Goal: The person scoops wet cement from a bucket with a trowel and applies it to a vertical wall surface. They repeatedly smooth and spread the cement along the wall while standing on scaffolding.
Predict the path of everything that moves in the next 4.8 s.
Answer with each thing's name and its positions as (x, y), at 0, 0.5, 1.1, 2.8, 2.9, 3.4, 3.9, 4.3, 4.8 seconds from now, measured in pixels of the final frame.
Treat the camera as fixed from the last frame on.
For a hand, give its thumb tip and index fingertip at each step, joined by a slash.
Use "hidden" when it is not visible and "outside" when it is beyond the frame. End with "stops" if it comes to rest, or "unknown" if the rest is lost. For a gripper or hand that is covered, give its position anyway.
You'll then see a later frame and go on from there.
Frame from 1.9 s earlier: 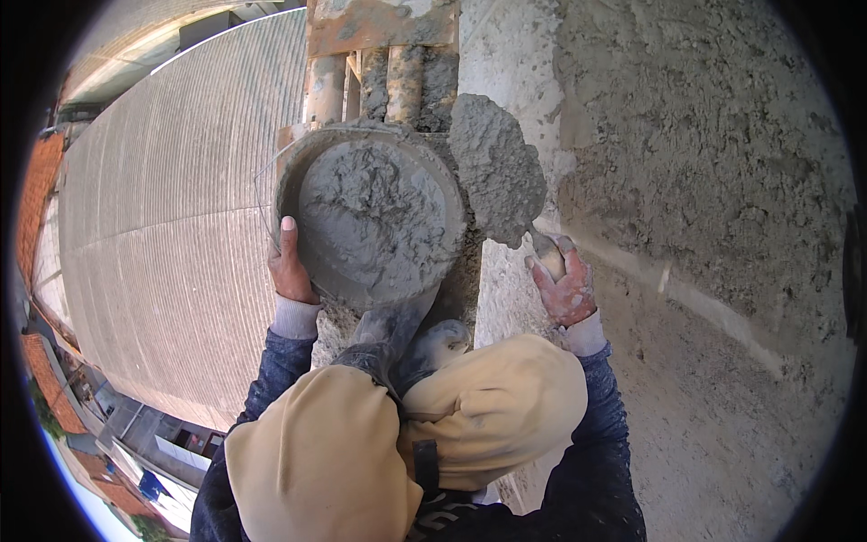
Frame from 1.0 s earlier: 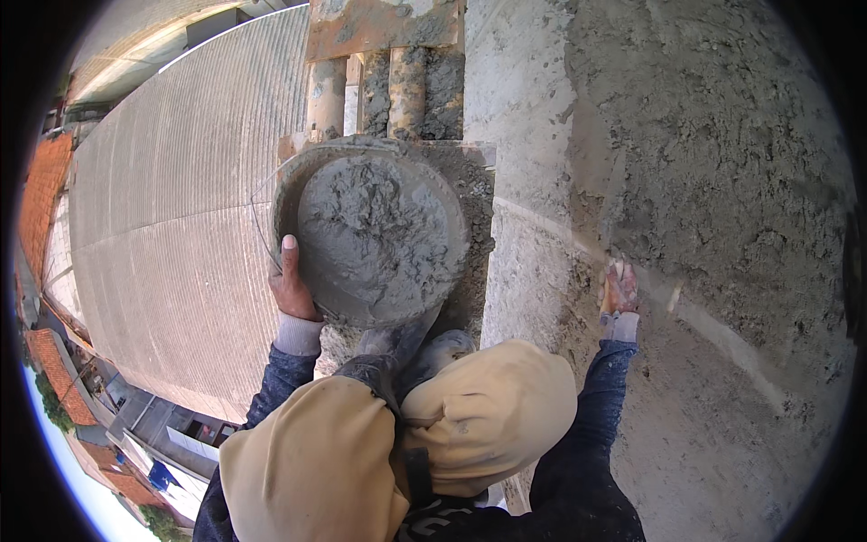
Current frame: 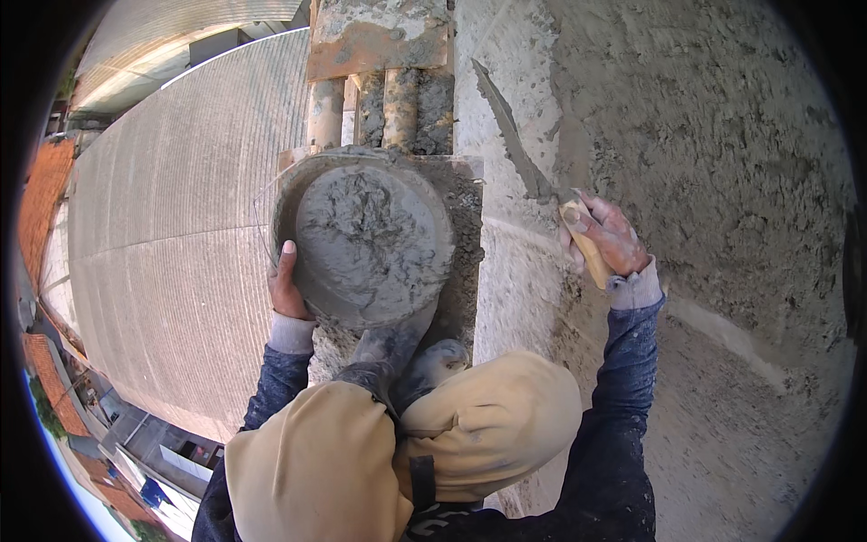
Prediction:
round bucket of wet cement: (363, 240) (380, 228) (393, 225) (369, 237) stops
trowel with wooden handle: (531, 173) (554, 169) (437, 247) (629, 108) (639, 115) (503, 94) (575, 105) (412, 254) (413, 239)
left hand: (288, 245)/(298, 232) (308, 237)/(307, 218) (326, 220)/(327, 199) (287, 240)/(295, 230) (288, 240)/(295, 230) (292, 244)/(307, 232) (302, 250)/(303, 230) (317, 235)/(304, 204) (301, 240)/(298, 223)
right hand: (575, 218)/(569, 206) (602, 244)/(616, 210) (503, 307)/(505, 270) (618, 144)/(633, 145) (634, 158)/(652, 157) (575, 133)/(564, 124) (608, 196)/(624, 169) (463, 283)/(461, 249) (483, 303)/(480, 270)

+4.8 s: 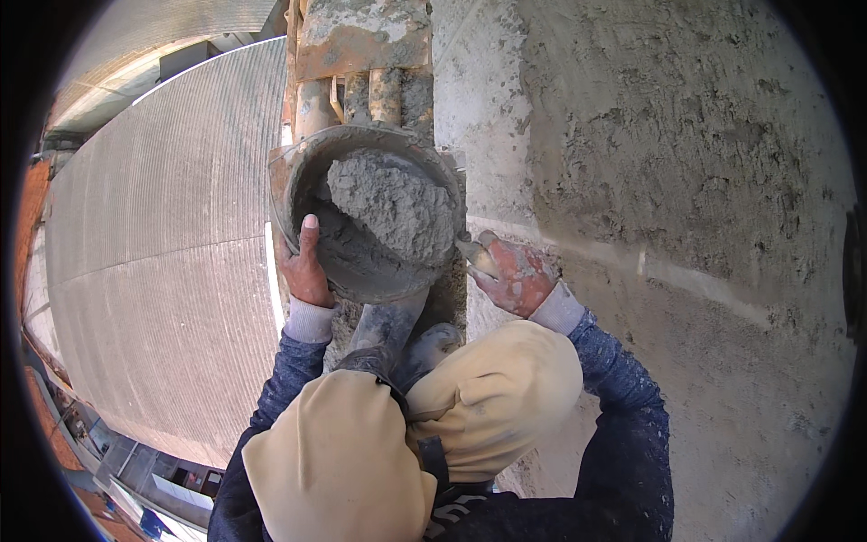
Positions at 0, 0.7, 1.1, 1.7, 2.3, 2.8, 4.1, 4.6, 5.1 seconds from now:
round bucket of wet cement: (370, 214) (363, 221) (362, 218) (358, 221) (359, 220) (359, 219) (391, 211) (399, 209) (368, 216)
trowel with wooden handle: (413, 218) (673, 246) (560, 200) (569, 214) (555, 199) (590, 228) (459, 180) (434, 235) (409, 214)
left hand: (310, 220)/(301, 209) (301, 234)/(295, 223) (300, 234)/(297, 220) (297, 235)/(295, 222) (297, 232)/(297, 222) (296, 233)/(303, 226) (349, 216)/(330, 192) (348, 213)/(329, 187) (312, 231)/(314, 218)
right hand: (482, 274)/(478, 241) (658, 296)/(656, 285) (562, 240)/(574, 240) (591, 285)/(606, 260) (551, 226)/(567, 226) (585, 276)/(601, 269) (511, 238)/(498, 197) (481, 277)/(489, 249) (485, 255)/(474, 230)

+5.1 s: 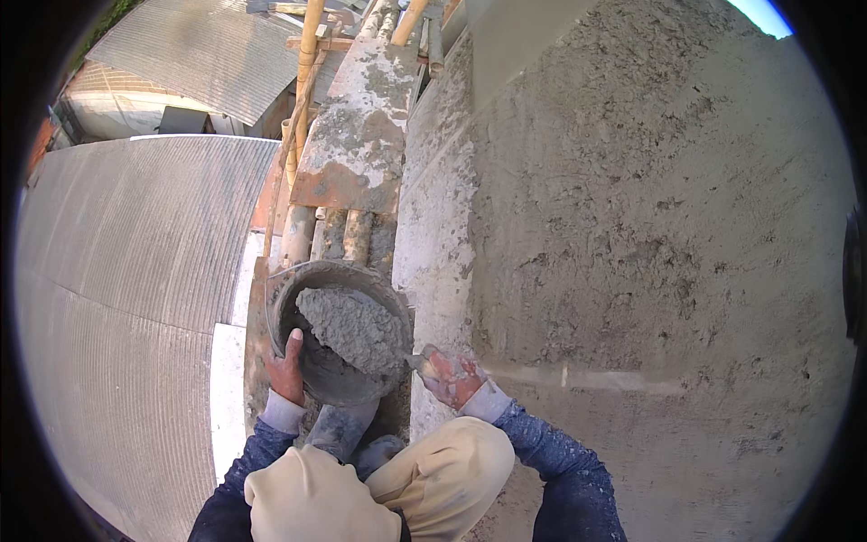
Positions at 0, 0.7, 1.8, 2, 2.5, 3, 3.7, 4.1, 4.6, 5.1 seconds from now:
round bucket of wet cement: (341, 332) (328, 338) (329, 337) (329, 337) (329, 344) (362, 330) (613, 351) (757, 195) (715, 77) (618, 32)
trowel with wooden handle: (368, 339) (511, 301) (556, 289) (503, 266) (550, 256) (531, 450) (660, 398) (718, 276) (669, 212) (636, 125)
left hand: (297, 334)/(296, 326) (287, 367)/(293, 359) (288, 372)/(293, 368) (288, 374)/(293, 369) (289, 376)/(296, 368) (318, 372)/(320, 374) (531, 476)/(446, 285) (825, 280)/(619, 2) (741, 36)/outside outside
right hand: (430, 378)/(421, 357) (538, 315)/(536, 316) (555, 332)/(571, 319) (534, 323)/(545, 298) (550, 282)/(564, 273) (547, 503)/(556, 485) (701, 490)/(726, 427) (758, 400)/(747, 361) (771, 382)/(717, 358) (747, 254)/(716, 237)

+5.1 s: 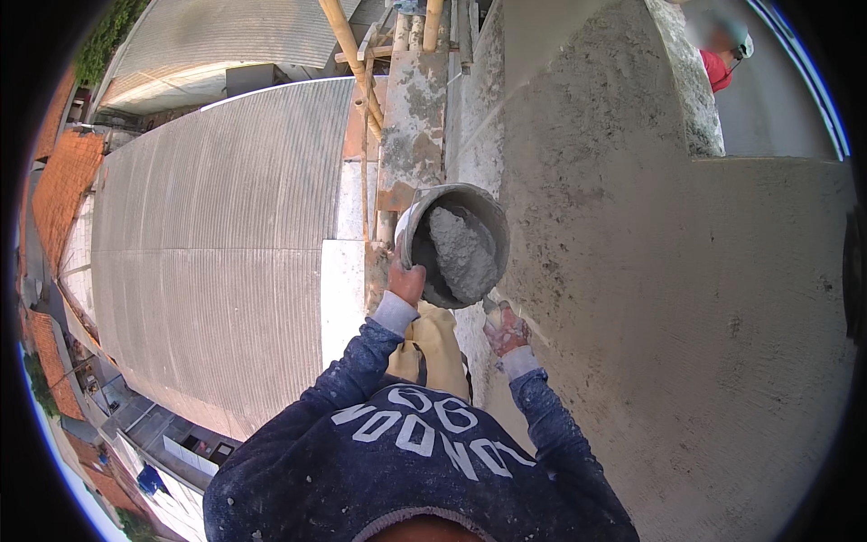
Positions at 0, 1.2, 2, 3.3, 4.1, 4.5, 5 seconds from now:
round bucket of wet cement: (452, 245) (326, 190) (469, 122) (297, 178) (315, 198) (330, 172) (333, 174)
trowel with wooden handle: (469, 267) (645, 161) (465, 159) (598, 148) (596, 148) (482, 165) (543, 186)
left hand: (419, 270)/(406, 236) (305, 225)/(308, 226) (438, 138)/(427, 102) (275, 211)/(276, 212) (294, 234)/(298, 233) (301, 208)/(304, 208) (301, 205)/(304, 204)
right hand: (484, 323)/(499, 307) (633, 199)/(639, 197) (478, 203)/(489, 184) (593, 184)/(599, 181) (590, 190)/(606, 182) (533, 194)/(529, 195) (544, 208)/(555, 211)

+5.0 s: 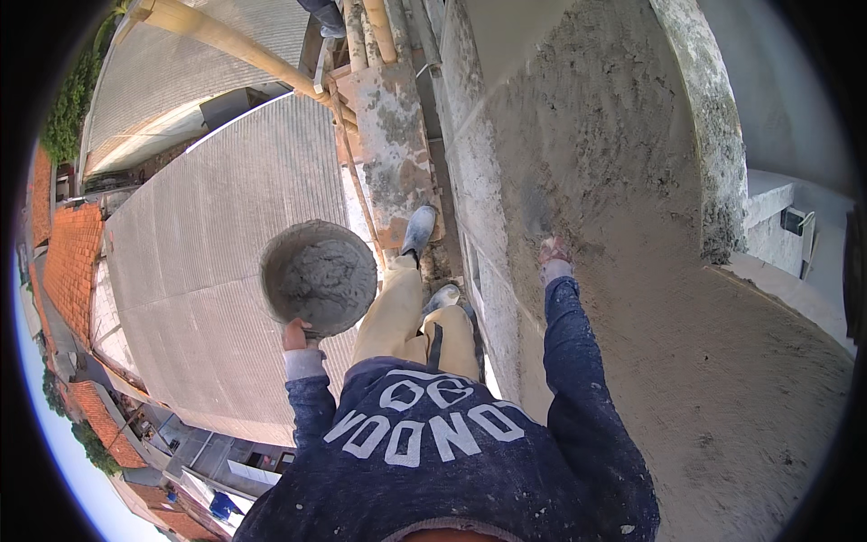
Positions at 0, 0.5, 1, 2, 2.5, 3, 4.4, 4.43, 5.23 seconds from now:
round bucket of wet cement: (320, 279) (319, 266) (323, 266) (330, 236) (346, 216) (395, 205) (372, 187) (364, 191) (303, 267)
trowel with wooden handle: (540, 217) (588, 214) (483, 227) (566, 186) (468, 130) (483, 200) (415, 181) (425, 173) (543, 137)
left hand: (301, 322)/(304, 317) (302, 311)/(305, 308) (304, 312)/(307, 304) (308, 280)/(308, 277) (320, 259)/(324, 258) (366, 240)/(350, 217) (350, 224)/(345, 219) (341, 227)/(336, 223) (288, 310)/(290, 306)
right hand: (544, 245)/(556, 241) (581, 257)/(598, 250) (516, 249)/(516, 243) (563, 229)/(580, 226) (511, 150)/(510, 157) (523, 248)/(525, 223) (459, 215)/(462, 201) (463, 204)/(464, 195) (539, 164)/(553, 162)

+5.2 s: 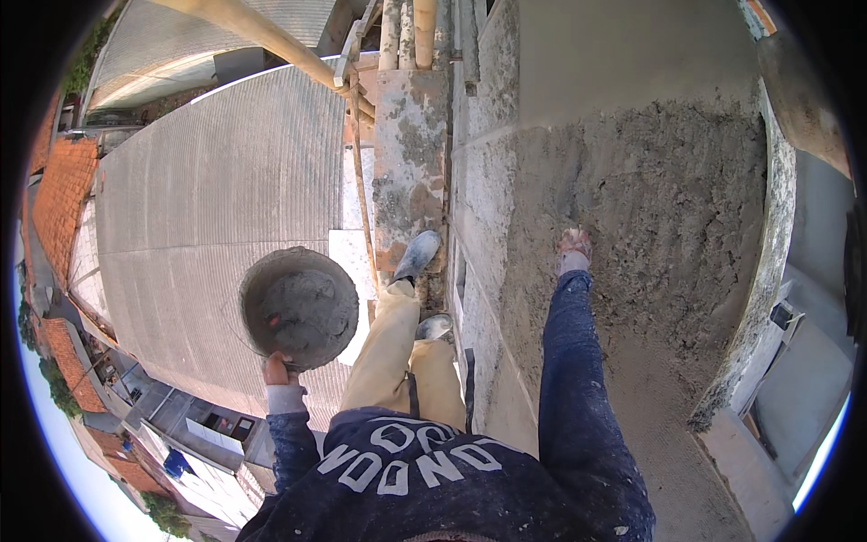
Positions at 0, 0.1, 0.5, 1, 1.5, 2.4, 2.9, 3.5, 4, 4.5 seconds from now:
round bucket of wet cement: (299, 309) (307, 305) (325, 297) (315, 299) (315, 290) (328, 287) (410, 279) (480, 311) (421, 270) (275, 310)
trowel with wooden handle: (574, 206) (584, 206) (591, 224) (593, 178) (575, 155) (581, 205) (494, 304) (472, 314) (437, 336) (688, 370)
left hand: (282, 354)/(283, 350) (288, 352)/(290, 348) (304, 345)/(307, 338) (295, 348)/(296, 339) (293, 336)/(293, 325) (305, 336)/(308, 330) (365, 315)/(359, 293) (433, 331)/(424, 282) (376, 310)/(369, 296) (266, 358)/(266, 352)
right hand: (563, 235)/(577, 235) (575, 239)/(586, 239) (577, 271)/(596, 260) (580, 207)/(584, 214) (571, 179)/(586, 180) (612, 235)/(610, 226) (526, 363)/(540, 337) (478, 373)/(499, 346) (465, 405)/(491, 370) (661, 415)/(675, 396)

